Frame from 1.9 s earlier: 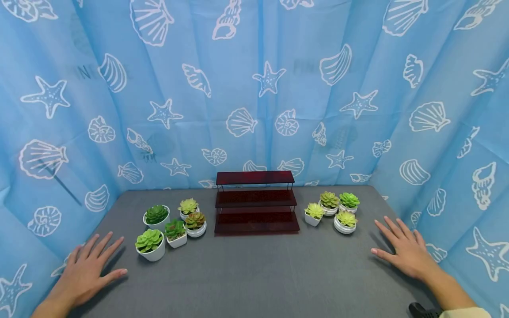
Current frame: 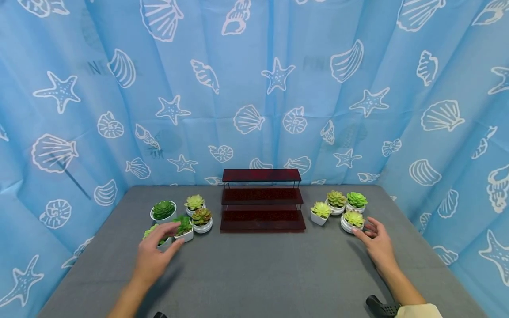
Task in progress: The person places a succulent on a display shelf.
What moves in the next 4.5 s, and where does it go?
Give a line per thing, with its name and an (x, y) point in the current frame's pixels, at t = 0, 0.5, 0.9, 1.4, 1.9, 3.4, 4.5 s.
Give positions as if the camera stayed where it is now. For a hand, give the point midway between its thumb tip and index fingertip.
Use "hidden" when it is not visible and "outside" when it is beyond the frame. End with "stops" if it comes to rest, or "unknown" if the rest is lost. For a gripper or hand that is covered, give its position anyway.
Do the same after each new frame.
yellow-green succulent in round white pot: (352, 222) (353, 222) (352, 221) (352, 221) (349, 227) (325, 220) (311, 184)
left hand: (187, 232) (205, 231) (221, 231) (227, 225) stops
right hand: (366, 223) (362, 220) (360, 221) (360, 222) (358, 226) (331, 218) (318, 181)

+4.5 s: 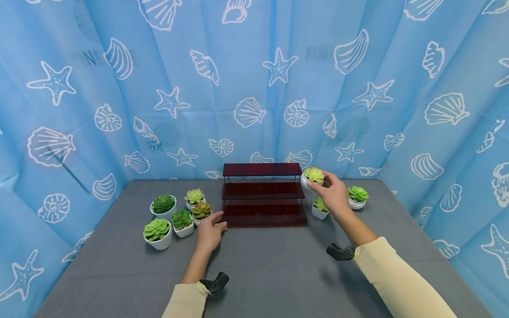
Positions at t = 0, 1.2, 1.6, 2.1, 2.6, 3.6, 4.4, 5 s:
yellow-green succulent in round white pot: (313, 178) (297, 163) (294, 163) stops
right hand: (319, 176) (304, 163) (300, 161) (299, 162) (298, 161) (298, 162) (309, 166) (328, 181)

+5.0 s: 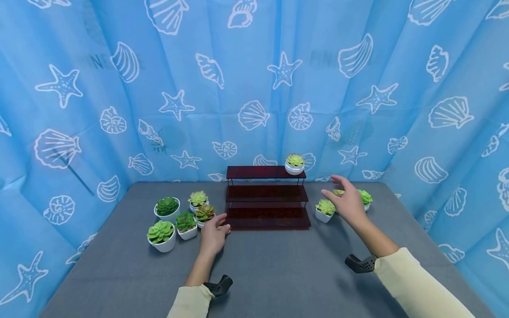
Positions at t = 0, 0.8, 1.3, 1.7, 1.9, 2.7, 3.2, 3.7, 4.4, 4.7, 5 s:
pale green succulent in square white pot: (324, 210) (324, 210) (324, 210) (324, 210) (324, 210) (325, 214) (329, 211) (319, 201) (300, 190) stops
right hand: (332, 184) (346, 206) (339, 211) (336, 210) (335, 211) (335, 215) (338, 211) (327, 202) (309, 190) stops

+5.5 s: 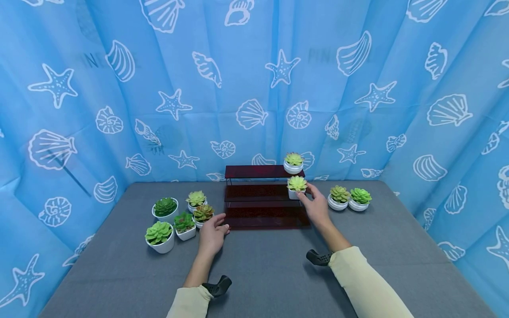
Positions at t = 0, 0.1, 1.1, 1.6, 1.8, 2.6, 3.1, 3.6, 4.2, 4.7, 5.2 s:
olive-green succulent in round white pot: (339, 198) (339, 198) (339, 198) (339, 198) (339, 198) (339, 198) (339, 197) (336, 200) (328, 209) (315, 214) (306, 214)
right hand: (305, 188) (305, 187) (311, 190) (330, 201) (339, 204) (349, 201) (346, 199) (343, 202) (336, 211) (322, 216) (315, 216)

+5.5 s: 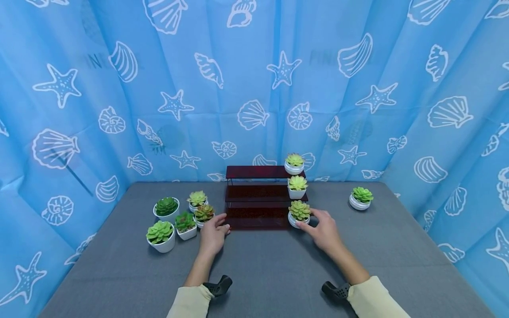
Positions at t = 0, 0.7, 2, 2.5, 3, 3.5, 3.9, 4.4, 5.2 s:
olive-green succulent in round white pot: (299, 214) (285, 212) (269, 210) stops
right hand: (307, 216) (293, 215) (276, 213) (277, 213) (293, 216) (328, 218) (352, 208) (366, 198) (372, 199)

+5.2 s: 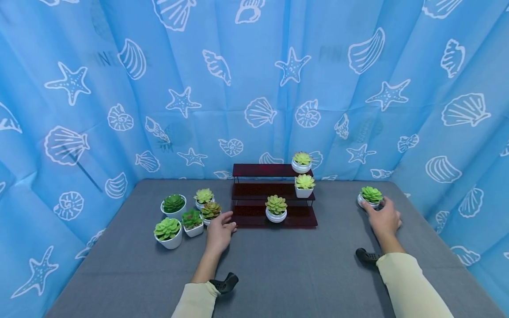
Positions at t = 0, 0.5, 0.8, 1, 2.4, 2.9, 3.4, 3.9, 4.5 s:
bright green succulent in round white pot: (370, 198) (367, 198) (363, 198) (359, 200) (333, 203) (332, 202) (330, 205) (318, 211) (308, 210)
right hand: (381, 199) (378, 202) (374, 202) (368, 204) (342, 204) (339, 203) (336, 206) (323, 212) (314, 212)

